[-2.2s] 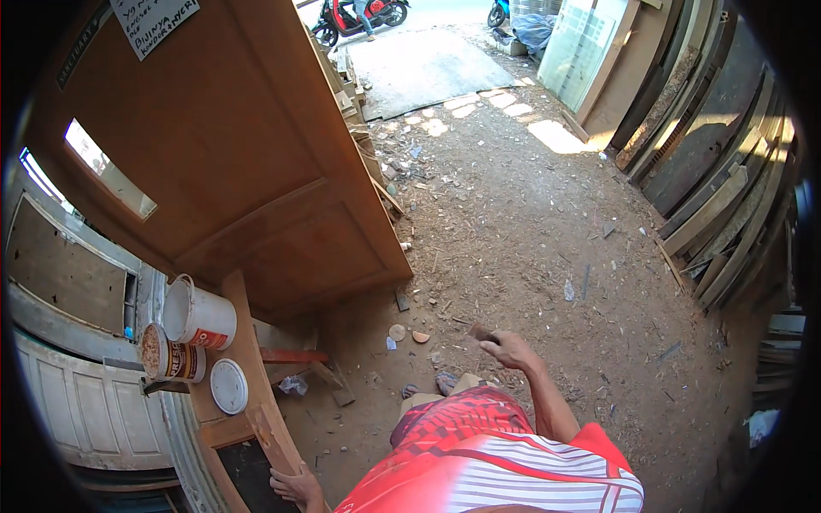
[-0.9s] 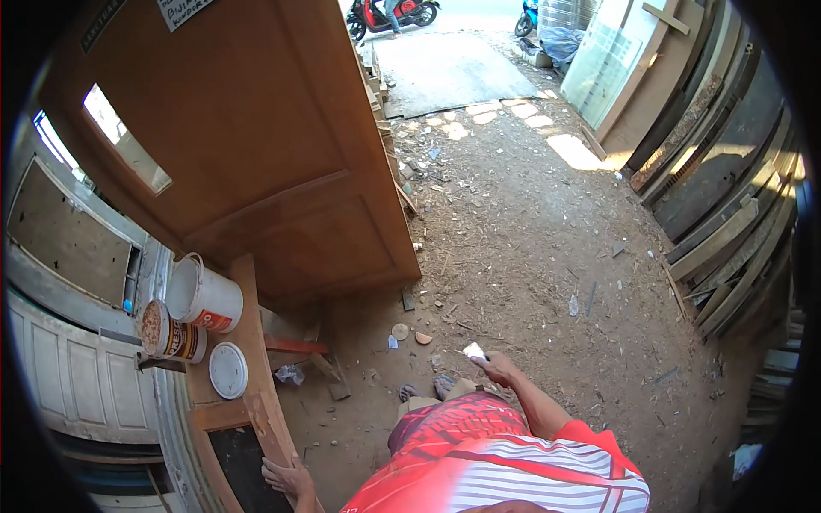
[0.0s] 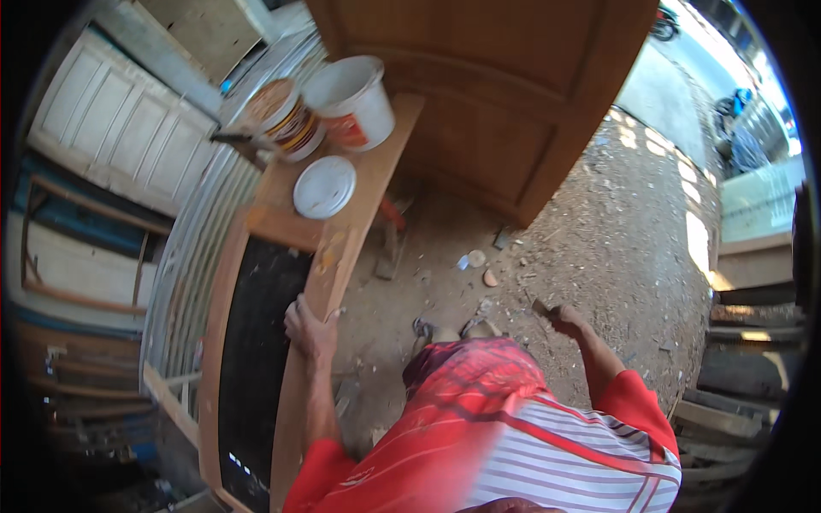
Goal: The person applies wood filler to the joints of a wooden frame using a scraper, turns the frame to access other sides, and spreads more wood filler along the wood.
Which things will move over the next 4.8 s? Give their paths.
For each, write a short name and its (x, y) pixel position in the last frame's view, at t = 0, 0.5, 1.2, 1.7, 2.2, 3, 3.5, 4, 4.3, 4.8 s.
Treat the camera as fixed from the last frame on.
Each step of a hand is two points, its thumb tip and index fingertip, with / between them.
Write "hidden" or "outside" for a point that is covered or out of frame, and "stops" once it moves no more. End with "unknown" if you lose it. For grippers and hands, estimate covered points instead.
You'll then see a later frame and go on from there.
metal scraper with dark handle: (544, 310) (474, 307) (530, 289) (452, 203) (338, 133) (356, 270) (365, 279) (340, 272) (340, 283) (329, 280)
wooden frame with dark glass pane: (254, 372) (254, 345) (258, 364) (247, 367) (251, 359) (250, 346) (250, 369) (247, 379) (245, 379) (246, 385)
left hand: (330, 324)/(293, 307) (303, 326)/(277, 303) (324, 315)/(280, 306) (340, 318)/(300, 304) (340, 321)/(301, 308) (342, 321)/(300, 309) (316, 351)/(278, 335) (319, 348)/(288, 334) stops
right hand: (547, 318)/(548, 320) (470, 301)/(474, 309) (534, 296)/(532, 301) (455, 211)/(455, 216) (351, 140)/(349, 140) (368, 270)/(369, 265) (375, 286)/(379, 284) (352, 275)/(345, 267) (360, 293)/(342, 276) (355, 290)/(331, 274)

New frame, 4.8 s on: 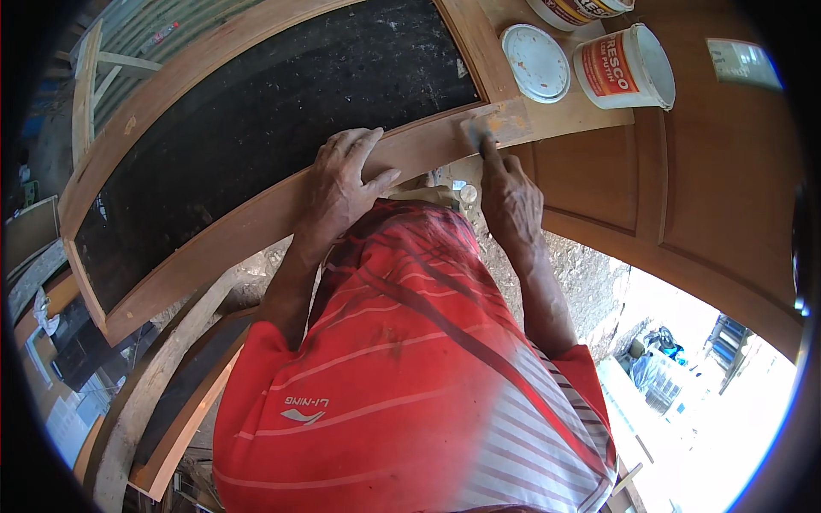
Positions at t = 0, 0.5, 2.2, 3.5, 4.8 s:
metal scraper with dark handle: (481, 137) (484, 141) (455, 176) (494, 137) (556, 141)
wooden frame with dark glass pane: (254, 132) (268, 118) (276, 117) (246, 143) (280, 131)
left hand: (391, 171)/(380, 131) (392, 170)/(380, 130) (385, 168)/(380, 135) (416, 193)/(395, 175) (210, 259)/(222, 246)
right hand: (491, 177)/(492, 139) (494, 175)/(493, 147) (461, 192)/(449, 203) (520, 162)/(504, 137) (546, 156)/(538, 149)

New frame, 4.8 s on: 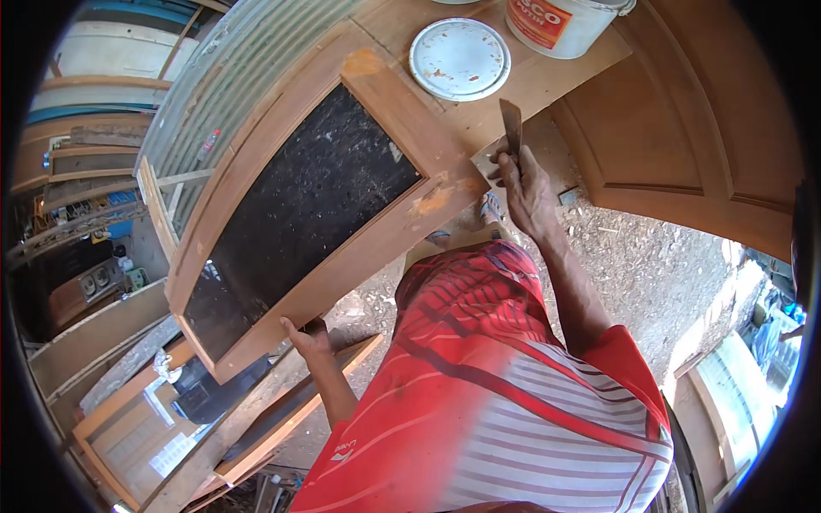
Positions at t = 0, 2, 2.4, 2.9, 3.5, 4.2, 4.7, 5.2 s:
metal scraper with dark handle: (513, 133) outside (419, 480) (493, 399) (503, 366) (497, 258) (527, 209) (490, 117)
wooden frame with dark glass pane: (301, 212) hidden hidden (425, 123) (425, 123) (270, 214) (257, 202) (217, 179)
left hand: (278, 317)/(287, 306) (524, 197)/(521, 204) (490, 224)/(489, 230) (466, 236)/(467, 242) (416, 308)/(419, 290) (317, 296)/(304, 262) (223, 351)/(204, 308) (143, 261)/(117, 233)
right hand: (502, 158)/(500, 151) outside (424, 478)/(424, 473) (487, 399)/(488, 395) (495, 371)/(493, 370) (496, 274)/(497, 273) (524, 229)/(521, 228) (478, 145)/(480, 114)

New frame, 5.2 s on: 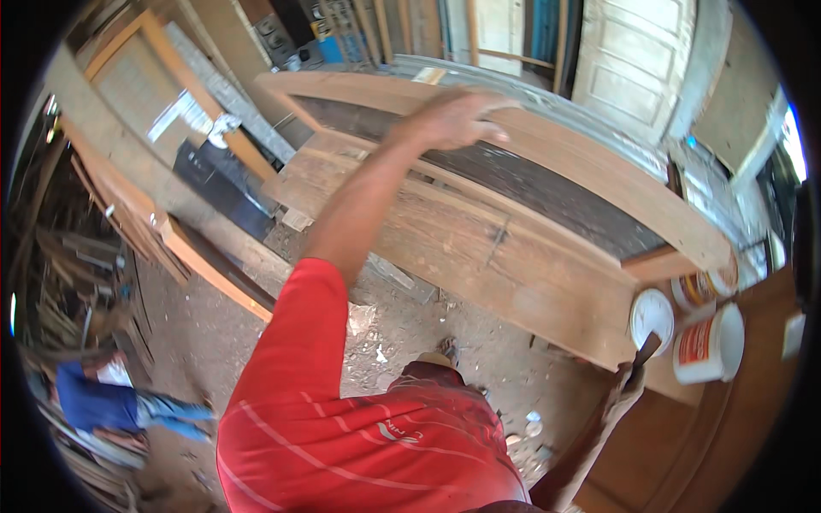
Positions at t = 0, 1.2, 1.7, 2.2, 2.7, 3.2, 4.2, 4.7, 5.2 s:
metal scraper with dark handle: (643, 355) (602, 318) stops
wooden frame with dark glass pane: (494, 173) (492, 145) (490, 130) (483, 141) (487, 154) (470, 150) (398, 205) (405, 218) (410, 231)
left hand: (502, 139)/(511, 105) (555, 113)/(547, 87) (561, 103)/(545, 76) (564, 104)/(547, 83) (331, 98)/(333, 97) (290, 97)/(304, 101) (243, 137)/(253, 151) (262, 147)/(260, 169) (279, 157)/(276, 170)
right hand: (629, 360)/(636, 349) (678, 252)/(692, 242) (717, 221)/(731, 219) (634, 104)/(650, 87) (554, 81)/(588, 90) (674, 166)/(669, 137) (535, 92)/(570, 106) (523, 115)/(549, 129) (516, 134)/(538, 154)

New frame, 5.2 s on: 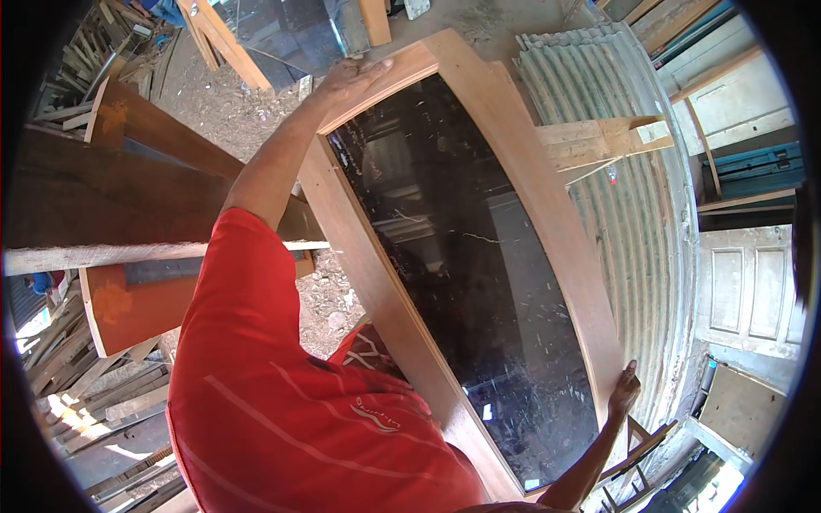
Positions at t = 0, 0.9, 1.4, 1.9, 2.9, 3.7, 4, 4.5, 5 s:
metal scraper with dark handle: (493, 503) (493, 503) (490, 506) (488, 500) outside (562, 393) (558, 396) (556, 384) hidden
wooden frame with dark glass pane: (472, 263) (478, 305) (517, 343) (511, 315) (523, 306) (509, 332) (502, 322) (493, 288) (494, 277)
left hand: (390, 64)/(375, 65) (319, 49)/(310, 36) (379, 127)/(378, 99) (312, 267)/(288, 234) (461, 427)/(489, 413) (430, 403)/(447, 376) (405, 371)/(429, 347) (414, 375)/(433, 348) (431, 384)/(450, 334)
right hand: (636, 361)/(622, 385) (559, 381)/(581, 378) (481, 507)/(493, 510) (498, 484)/(509, 479) (481, 511)/outside (548, 408)/(552, 402) (548, 410)/(549, 404) (549, 398)/(554, 392) (580, 374)/(582, 369)

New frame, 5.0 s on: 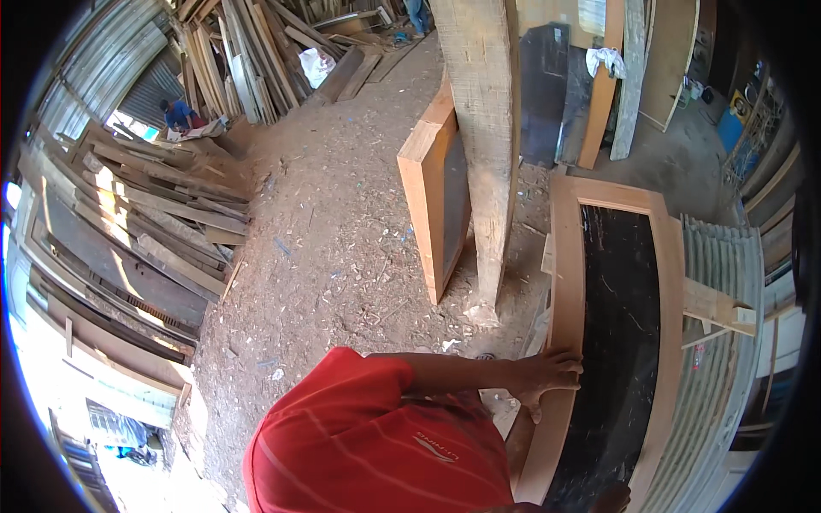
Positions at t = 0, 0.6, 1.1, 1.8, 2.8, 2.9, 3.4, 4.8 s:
metal scraper with dark handle: hidden hidden hidden (603, 511) (614, 495) (621, 469) (646, 397) (593, 248)
wooden frame with dark glass pane: (613, 366) (611, 363) (612, 365) (599, 406) (593, 404) (595, 397) (602, 394) (627, 340)
left hand: (532, 420)/(578, 382) (529, 425)/(575, 384) (528, 427)/(574, 390) (521, 415)/(569, 382) (519, 408)/(569, 381) (520, 409)/(570, 380) (523, 416)/(570, 383) (572, 266)/(543, 234)
right hand: (618, 483)/(619, 482) (609, 490)/(615, 483) (605, 502)/(615, 491) outside (612, 505)/(618, 494) (614, 491)/(620, 480) (643, 418)/(646, 410) (593, 268)/(596, 261)

